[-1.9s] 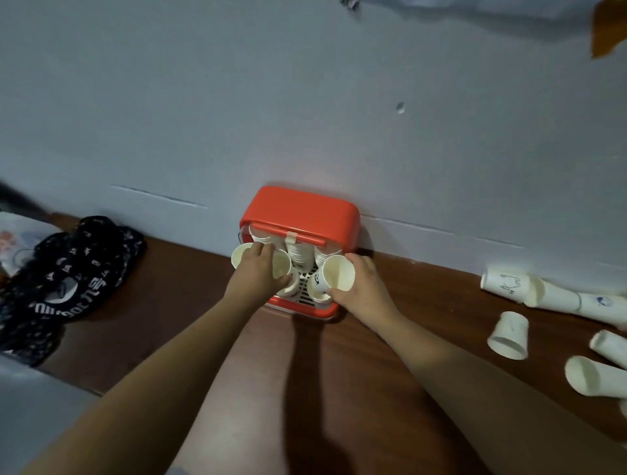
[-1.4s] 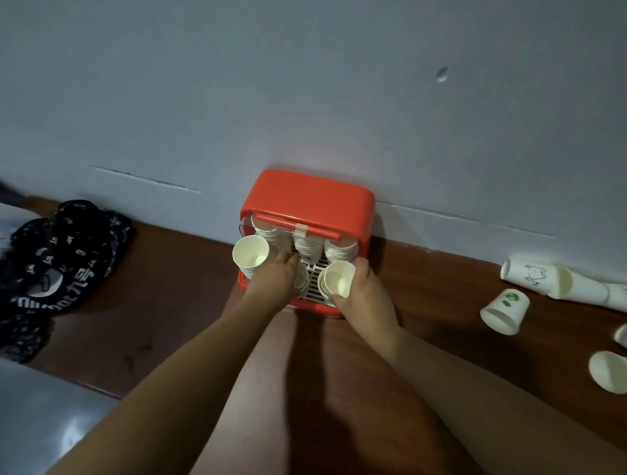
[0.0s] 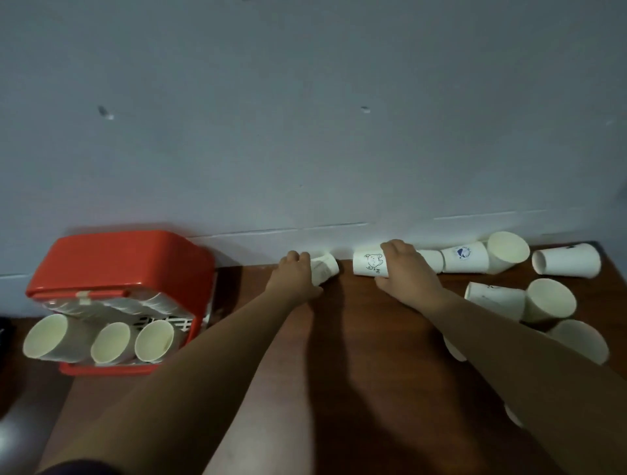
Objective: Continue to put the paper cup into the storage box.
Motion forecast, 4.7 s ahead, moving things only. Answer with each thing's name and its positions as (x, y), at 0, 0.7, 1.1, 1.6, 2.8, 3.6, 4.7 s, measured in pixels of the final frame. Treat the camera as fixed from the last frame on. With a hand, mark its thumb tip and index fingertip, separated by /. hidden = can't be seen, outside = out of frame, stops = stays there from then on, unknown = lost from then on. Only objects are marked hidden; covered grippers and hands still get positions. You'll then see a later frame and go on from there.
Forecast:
paper cup with green logo: (322, 268) (300, 267) (192, 290) (49, 337) (110, 345) (26, 434) hidden
paper cup with cartoon drawing: (372, 261) (346, 272) (249, 315) (124, 349) (160, 340) stops
left hand: (321, 291)/(306, 262) (297, 290)/(276, 262) (158, 328)/(141, 285) (39, 368)/(13, 324) (123, 354)/(117, 318) (277, 388)/(258, 353) outside
right hand: (380, 280)/(384, 256) (354, 299)/(361, 268) (248, 345)/(267, 290) (110, 381)/(130, 319) (142, 364)/(155, 322) (427, 426)/(458, 377) outside

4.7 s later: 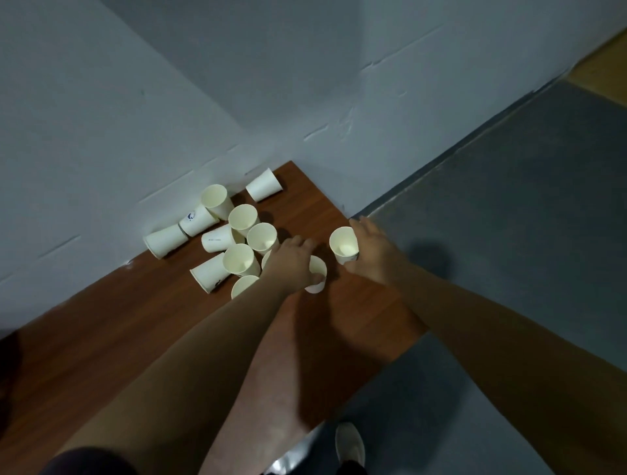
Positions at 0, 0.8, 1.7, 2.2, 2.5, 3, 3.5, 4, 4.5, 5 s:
white paper cup: (315, 273) (255, 243) outside outside outside outside outside stops
white paper cup: (344, 245) (304, 222) outside outside outside outside outside stops
paper cup with blue logo: (198, 220) (198, 220) (198, 220) (198, 220) (198, 220) (198, 220) (198, 220) (198, 220) (192, 220) (194, 235)
left hand: (324, 277)/(313, 246) (270, 263)/(254, 220) outside outside outside outside outside (33, 288)/(33, 278) (158, 250)/(150, 229) (157, 260)/(141, 244)
right hand: (341, 265)/(353, 221) (301, 239)/(318, 196) outside outside outside outside outside (147, 253)/(164, 232) (185, 223)/(182, 209) (191, 229)/(185, 223)

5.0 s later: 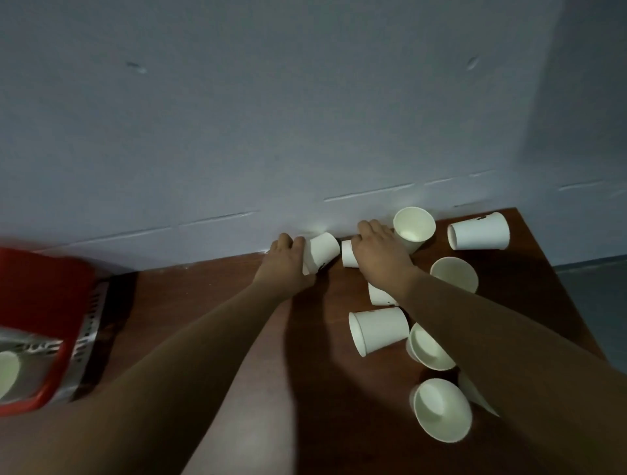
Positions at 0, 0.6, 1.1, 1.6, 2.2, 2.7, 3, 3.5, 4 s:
white paper cup with black mark: (319, 252) (150, 287) outside outside outside outside stops
paper cup with blue logo: (353, 253) (231, 271) outside outside (18, 370) stops
white paper cup: (475, 394) (475, 394) (475, 394) (475, 394) (475, 394) (475, 394) (475, 394) (475, 394) (503, 396)
left hand: (313, 276)/(300, 244) (133, 319)/(110, 280) outside outside outside outside outside/(0, 397) outside/(415, 449) outside/(428, 389)
right hand: (368, 256)/(362, 243) (204, 304)/(212, 263) outside outside outside outside/(30, 351) (170, 423)/(219, 372) outside (517, 454)/(552, 392)

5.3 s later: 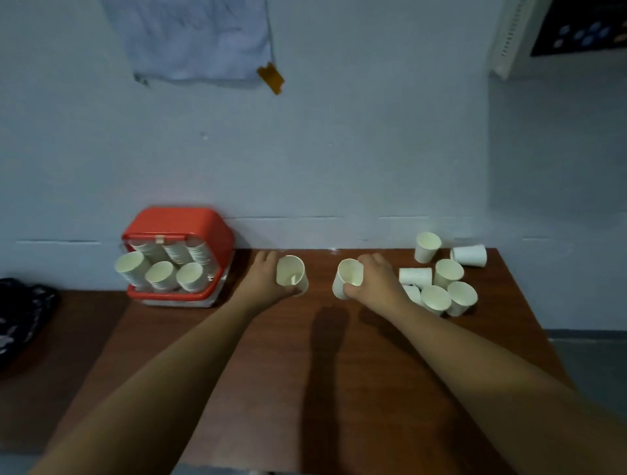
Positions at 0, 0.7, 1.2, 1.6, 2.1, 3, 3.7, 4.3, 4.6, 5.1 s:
white paper cup: (292, 274) (141, 255) (161, 264) (165, 273) (153, 267) stops
white paper cup: (348, 277) (186, 257) (190, 273) stops
white paper cup with small print: (411, 295) (411, 295) (411, 295) (411, 295) (411, 295) (406, 299) (384, 265) (207, 229) (149, 251) (158, 255)
white paper cup with dark print: (461, 298) (461, 298) (461, 298) (461, 298) (461, 298) (463, 299) (458, 276) (263, 233) (201, 248) (184, 263)
left hand: (291, 291)/(278, 256) (149, 264)/(138, 241) (163, 277)/(164, 252) (165, 283)/(174, 260) (193, 264)/(192, 252) (406, 306)/(400, 281) (386, 277)/(372, 257) (202, 236)/(190, 219) (146, 261)/(137, 240) (161, 262)/(156, 242)
right hand: (338, 288)/(350, 263) (175, 266)/(185, 247) (178, 278)/(190, 258) (179, 277)/(192, 258) (237, 270)/(253, 257) (460, 312)/(477, 287) (448, 280)/(468, 265) (253, 237)/(270, 216) (192, 254)/(206, 233) (175, 273)/(186, 250)

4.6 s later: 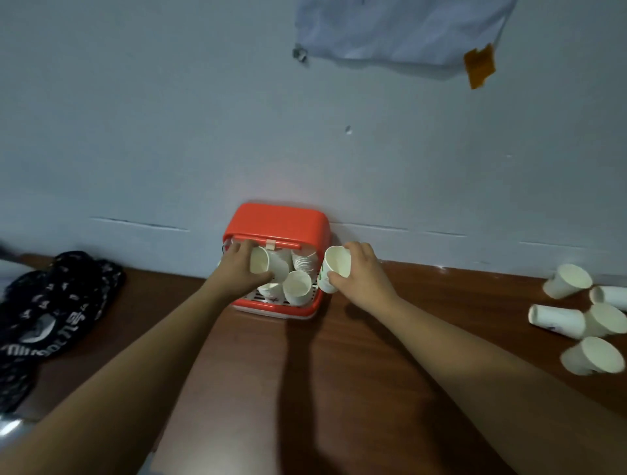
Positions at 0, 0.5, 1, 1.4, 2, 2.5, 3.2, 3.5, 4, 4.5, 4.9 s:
white paper cup with small print: (268, 263) (266, 263) (272, 269) (277, 280) stops
white paper cup with dark print: (334, 268) (296, 275) (292, 280) (295, 282) (297, 285) stops
white paper cup with dark logo: (593, 356) (593, 356) (593, 356) (593, 356) (593, 356) (593, 356) (601, 357) (586, 348) (495, 301) (292, 288) (249, 272)
white paper cup: (605, 320) (605, 320) (605, 320) (605, 320) (605, 320) (605, 320) (609, 323) (609, 330) (585, 319) (396, 291) (321, 276)
left hand: (271, 278)/(257, 250) (273, 274)/(263, 247) (276, 281)/(263, 256) (279, 291)/(271, 265) (339, 284)/(330, 278) (582, 325)/(564, 308) (623, 377)/(595, 341) (613, 363)/(585, 327) (521, 312)/(486, 286) (315, 300)/(287, 281) (261, 286)/(242, 261)
right hand: (329, 278)/(341, 251) (292, 290)/(301, 262) (288, 295)/(298, 267) (290, 297)/(301, 269) (401, 297)/(412, 282) outside outside/(621, 328) outside (594, 332)/(602, 331) (403, 308)/(418, 312) (316, 293)/(329, 263)

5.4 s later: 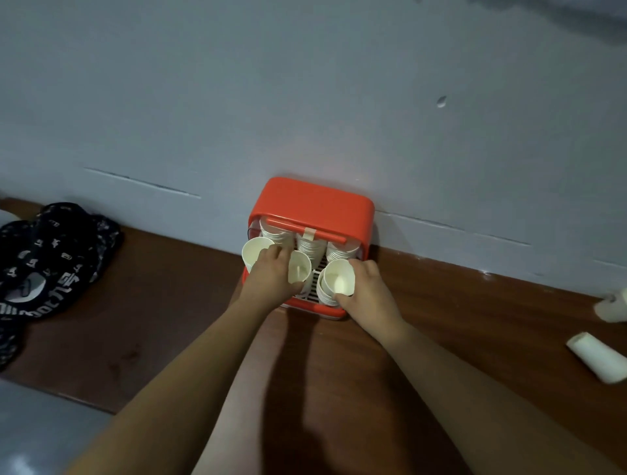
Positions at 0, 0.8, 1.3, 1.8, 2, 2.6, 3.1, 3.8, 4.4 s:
white paper cup with small lettering: (598, 356) (598, 356) (598, 356) (592, 364) (587, 360) (620, 316) (574, 302) (544, 285) (314, 245)
white paper cup with dark mark: outside outside outside outside outside outside (573, 295) (538, 265) (307, 224)
white paper cup: (612, 307) (612, 307) (612, 307) (612, 307) (612, 307) (612, 307) (621, 299) (580, 295) (402, 264)
left hand: (303, 284)/(290, 252) (423, 316)/(421, 305) outside/(624, 336) (605, 377)/(617, 346) (602, 374)/(603, 343) outside (606, 319)/(581, 298) (576, 289)/(551, 244) (331, 263)/(303, 214)
right hand: (334, 297)/(346, 264) (488, 343)/(498, 326) outside outside outside outside outside (598, 299)/(599, 290) (409, 272)/(417, 246)

